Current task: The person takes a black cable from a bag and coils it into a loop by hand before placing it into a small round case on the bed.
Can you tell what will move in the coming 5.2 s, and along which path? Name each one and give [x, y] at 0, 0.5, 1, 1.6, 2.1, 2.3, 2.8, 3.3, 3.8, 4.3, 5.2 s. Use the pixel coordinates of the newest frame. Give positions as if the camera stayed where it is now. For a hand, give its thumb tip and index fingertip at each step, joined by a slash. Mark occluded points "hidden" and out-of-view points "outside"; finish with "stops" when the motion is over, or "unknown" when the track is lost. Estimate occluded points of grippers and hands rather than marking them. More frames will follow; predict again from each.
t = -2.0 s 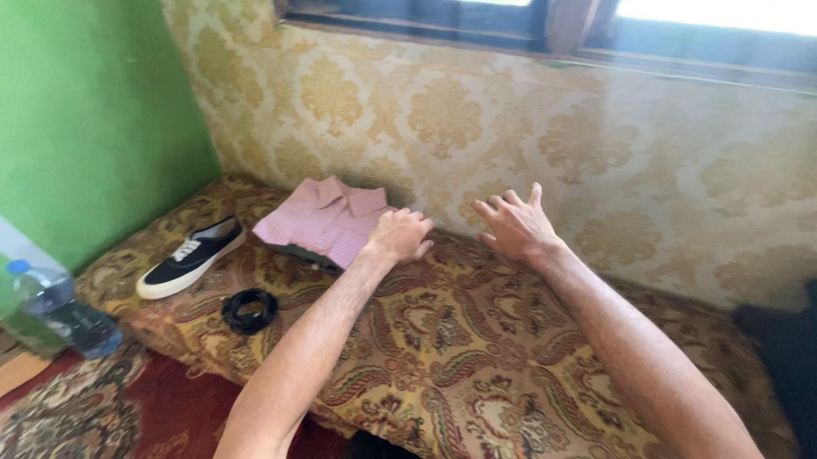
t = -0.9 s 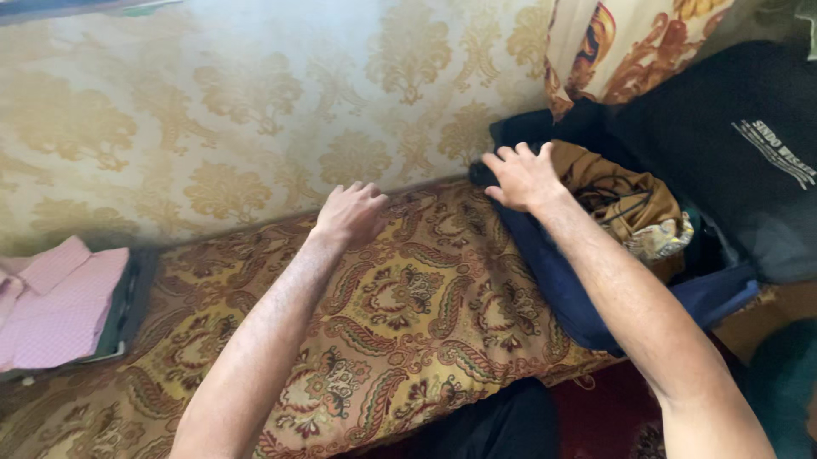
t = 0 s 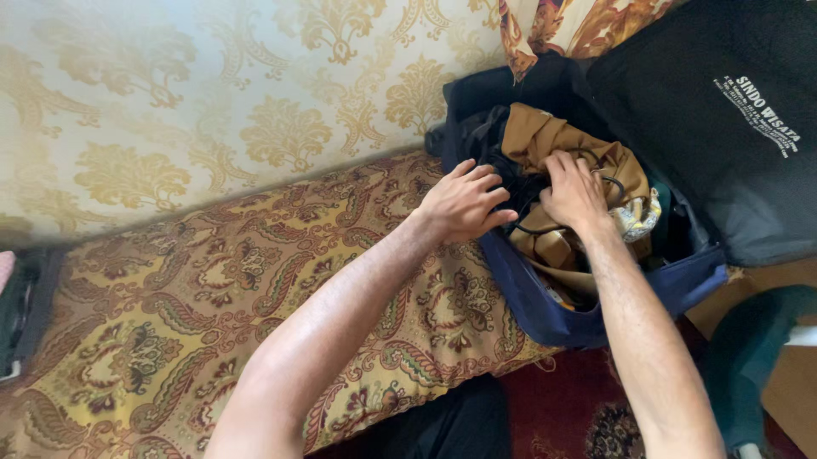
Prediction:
black power cable: [536, 201] [529, 183] [556, 163] [527, 94] [476, 94] [442, 121] [380, 184] [273, 242] [165, 260] [146, 305] [118, 366]
left hand: [515, 219]/[503, 196] [512, 195]/[526, 163] [534, 186]/[527, 181] [497, 30]/[507, 33] [462, 6]/[475, 10] [424, 4]/[446, 14] [287, 130]/[307, 142] [188, 233]/[203, 238] [200, 242]/[235, 246] [165, 317]/[188, 322] [162, 355]/[175, 341]
right hand: [545, 192]/[547, 156] [537, 190]/[541, 165] [562, 160]/[577, 155] [556, 161]/[565, 151] [501, 136]/[537, 95] [470, 130]/[473, 130] [517, 95]/[493, 97] [433, 119]/[419, 129] [245, 203]/[240, 194] [255, 208]/[242, 199] [223, 302]/[237, 313]

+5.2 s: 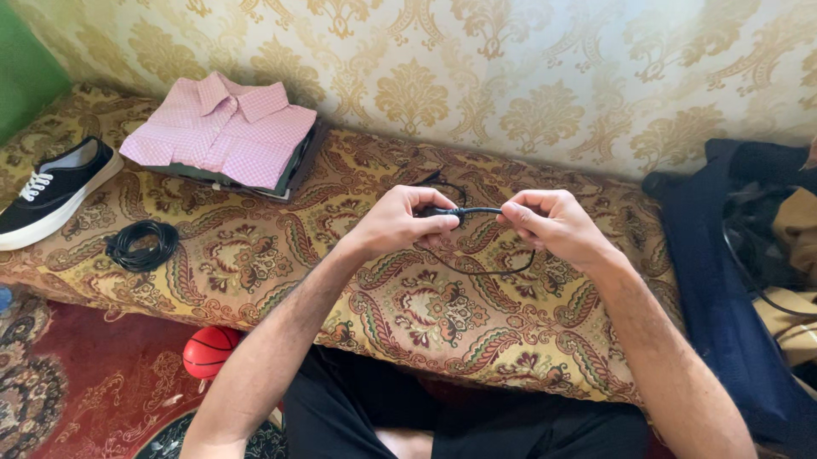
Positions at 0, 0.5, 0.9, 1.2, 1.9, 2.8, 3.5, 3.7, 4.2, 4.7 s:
black power cable: [475, 212] [465, 244] [454, 214] [464, 218] [451, 228] [453, 225] [480, 232] [476, 228] [453, 213] [471, 228]
left hand: [453, 225]/[455, 220] [436, 252]/[449, 244] [436, 197]/[434, 173] [448, 183]/[447, 175] [451, 189]/[451, 201] [441, 182]/[439, 195] [481, 211]/[480, 225] [473, 199]/[471, 211] [429, 165]/[428, 178] [463, 202]/[464, 215]
right hand: [506, 209]/[502, 224] [493, 246]/[493, 253] [479, 245]/[464, 239] [474, 237]/[461, 230] [464, 260]/[456, 263] [474, 265]/[463, 260] [486, 253]/[475, 247] [481, 254]/[470, 250] [478, 256]/[468, 261] [479, 245]/[468, 248]

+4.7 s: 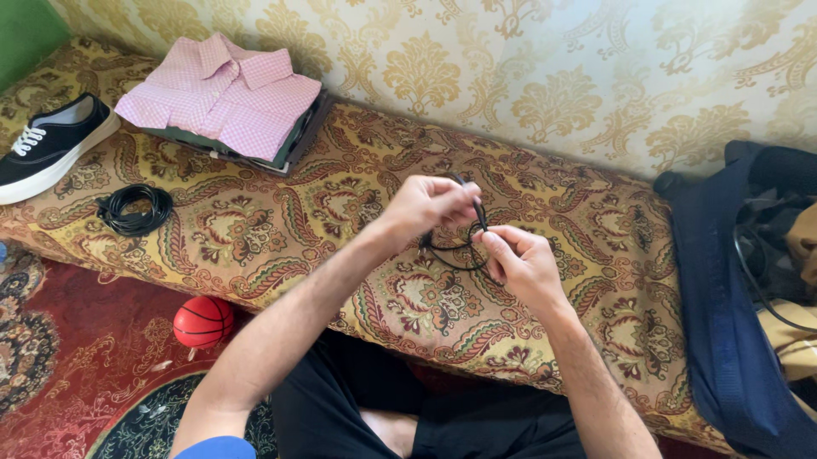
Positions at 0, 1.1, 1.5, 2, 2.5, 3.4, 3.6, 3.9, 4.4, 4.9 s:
black power cable: [479, 219] [471, 209] [481, 212] [476, 205] [499, 206] [496, 191] [506, 196] [503, 187] [480, 172] [499, 187]
left hand: [472, 191]/[472, 206] [418, 122]/[422, 139] [479, 176]/[478, 186] [448, 128]/[446, 141] [498, 177]/[499, 189] [459, 131]/[465, 149] [503, 168]/[502, 181] [491, 139]/[493, 153] [449, 96]/[451, 111] [495, 149]/[497, 172]
right hand: [485, 238]/[474, 240] [487, 236]/[477, 241] [484, 229]/[472, 224] [483, 239]/[470, 234] [502, 220]/[487, 220] [510, 223]/[497, 223] [511, 218]/[500, 218] [510, 223]/[499, 219] [502, 233]/[494, 222] [507, 226]/[498, 216]

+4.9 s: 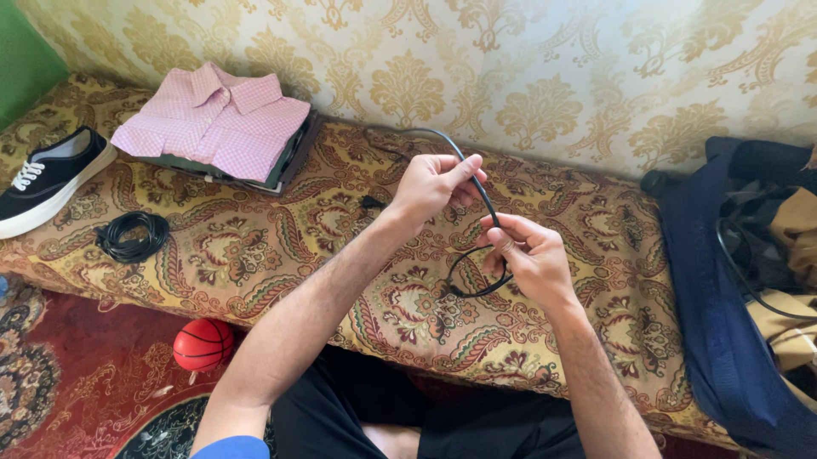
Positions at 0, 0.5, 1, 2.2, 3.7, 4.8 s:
black power cable: [483, 195] [454, 174] [453, 172] [480, 187] [479, 190] [453, 164]
left hand: [476, 158]/[481, 180] [409, 94]/[418, 116] [406, 98]/[417, 120] [484, 176]/[490, 187] [475, 167]/[480, 171] [416, 109]/[422, 110]
right hand: [493, 233]/[484, 223] [490, 250]/[480, 243] [490, 250]/[482, 241] [490, 237]/[492, 223] [481, 246]/[479, 239] [484, 249]/[485, 239]

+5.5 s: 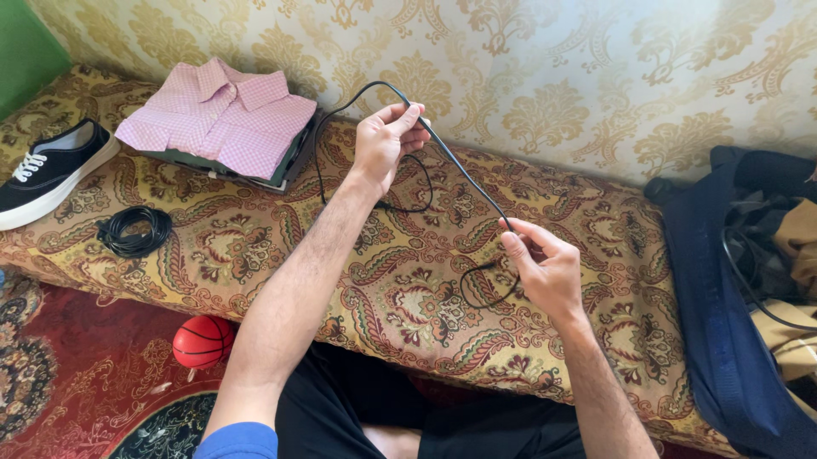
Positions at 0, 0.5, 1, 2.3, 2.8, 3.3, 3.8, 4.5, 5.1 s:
black power cable: [453, 159] [484, 179] [478, 177] [484, 186] [472, 178] [463, 183] [509, 202] [511, 227] [484, 251]
left hand: [414, 109]/[421, 111] [479, 150]/[485, 150] [465, 133]/[467, 140] [492, 157]/[486, 170] [472, 140]/[468, 153] [436, 133]/[443, 151] [492, 251]/[494, 244] [491, 273]/[490, 264] [465, 269]/[460, 282]
right hand: [506, 239]/[506, 221] [486, 204]/[474, 205] [483, 216]/[479, 217] [486, 224]/[479, 226] [484, 231]/[478, 224] [481, 238]/[478, 229] [502, 212]/[506, 200] [519, 204]/[521, 200] [523, 209]/[520, 213]

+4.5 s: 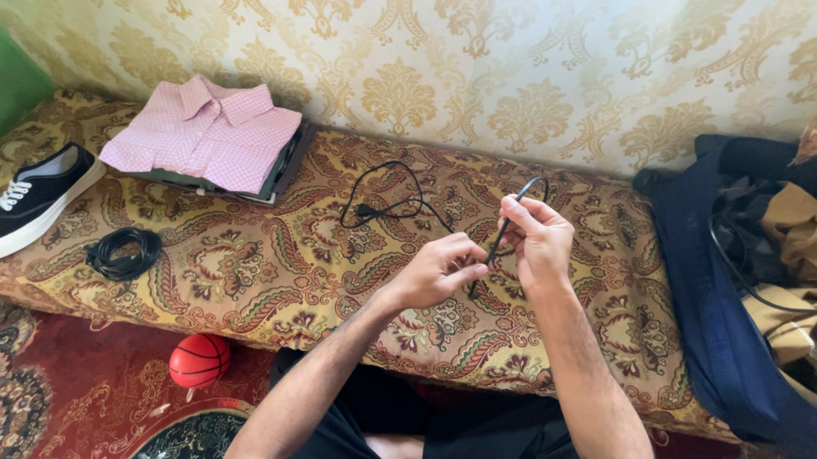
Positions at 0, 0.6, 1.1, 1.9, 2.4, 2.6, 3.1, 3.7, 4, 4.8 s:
black power cable: [503, 227] [477, 252] [468, 250] [477, 232] [467, 238] [470, 241] stops
left hand: [485, 274]/[483, 265] [459, 270]/[455, 284] [441, 242]/[428, 213] [465, 242]/[467, 226] [457, 239]/[463, 225] [459, 241]/[464, 229] [466, 247]/[471, 234] [468, 248]/[473, 233] [473, 256]/[478, 239] [469, 258]/[480, 254]
right hand: [510, 203]/[511, 199] [514, 207]/[512, 211] [509, 219]/[499, 227] [497, 231]/[488, 231] [485, 251]/[476, 258] [492, 255]/[485, 268] [508, 240]/[502, 263] [478, 249]/[478, 225] [483, 243]/[480, 233] [494, 237]/[494, 224]

